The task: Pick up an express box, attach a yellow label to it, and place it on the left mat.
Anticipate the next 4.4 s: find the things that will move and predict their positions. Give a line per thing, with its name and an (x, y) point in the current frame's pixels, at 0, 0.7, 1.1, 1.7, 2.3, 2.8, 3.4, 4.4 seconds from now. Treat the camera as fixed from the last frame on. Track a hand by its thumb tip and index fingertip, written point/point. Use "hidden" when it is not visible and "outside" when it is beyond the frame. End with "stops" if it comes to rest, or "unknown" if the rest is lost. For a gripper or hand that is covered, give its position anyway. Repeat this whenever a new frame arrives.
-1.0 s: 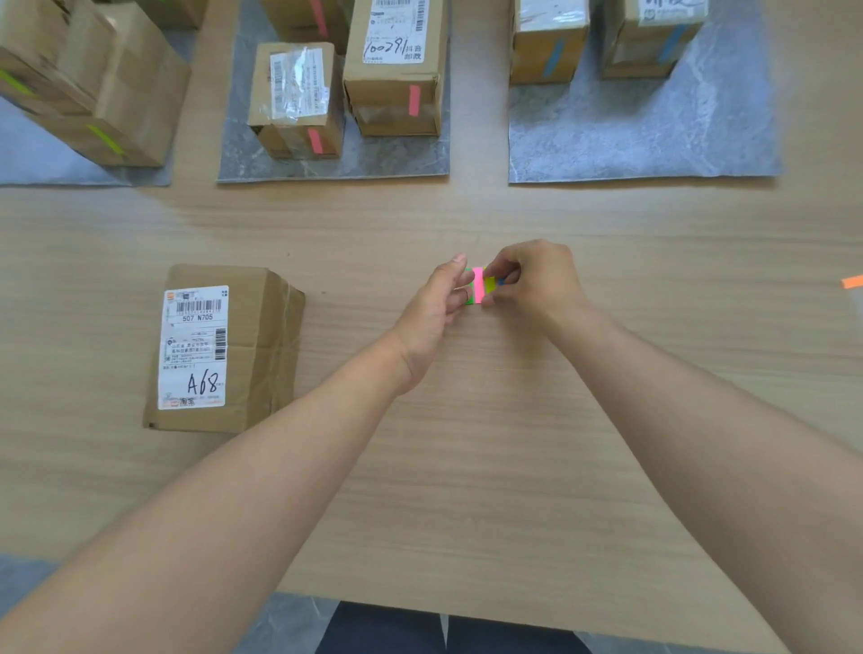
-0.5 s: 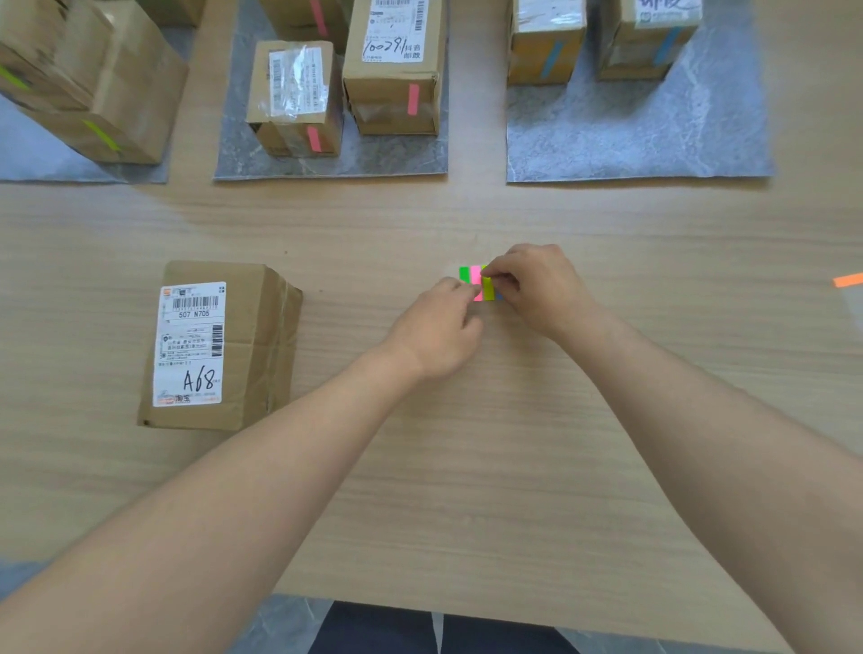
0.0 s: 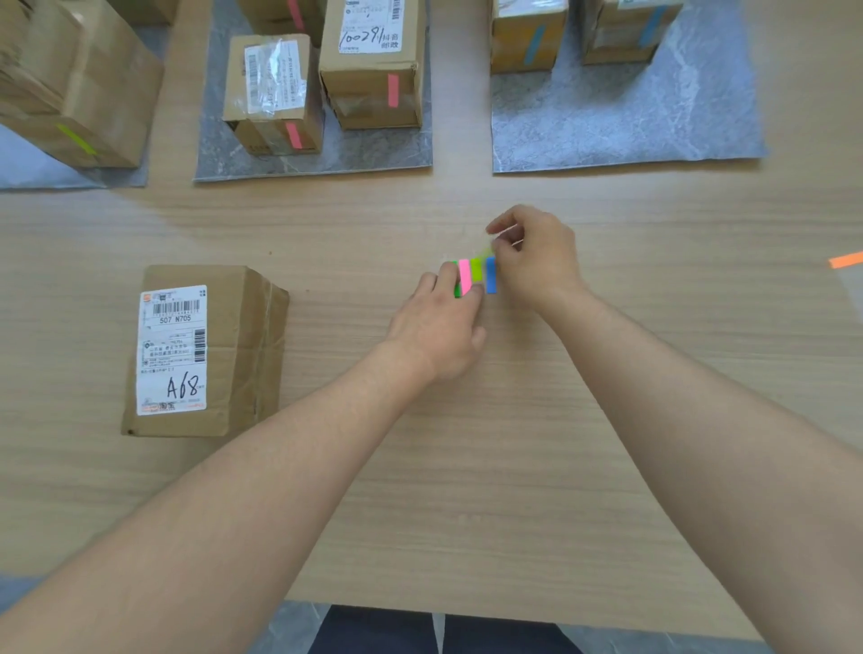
yellow sticky label: (479, 267) (439, 249) (354, 287) (150, 414) (184, 465) (191, 459) (169, 467) hidden
left hand: (475, 324)/(476, 279) (445, 251)/(445, 263) (347, 286)/(351, 296) (142, 411)/(150, 416) (184, 456)/(188, 467) (189, 450)/(194, 464) (74, 428)/(119, 406) unknown
right hand: (508, 242)/(492, 234) (457, 271)/(475, 249) (406, 286)/(405, 260) (218, 392)/(187, 372) (184, 452)/(200, 421) (203, 443)/(209, 433) (191, 430)/(205, 410) unknown

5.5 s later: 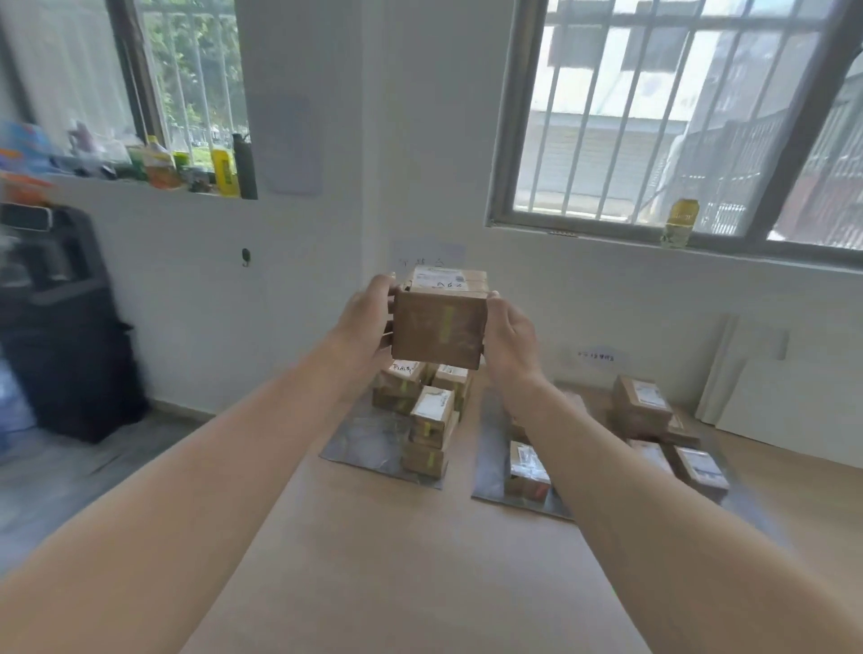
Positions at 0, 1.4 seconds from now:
cardboard express box marked A68: (441, 317) (368, 405)
yellow sticky label: (446, 326) (354, 413)
left hand: (390, 279)/(412, 296) (333, 384)/(343, 392)
right hand: (492, 290)/(467, 319) (372, 388)/(378, 393)

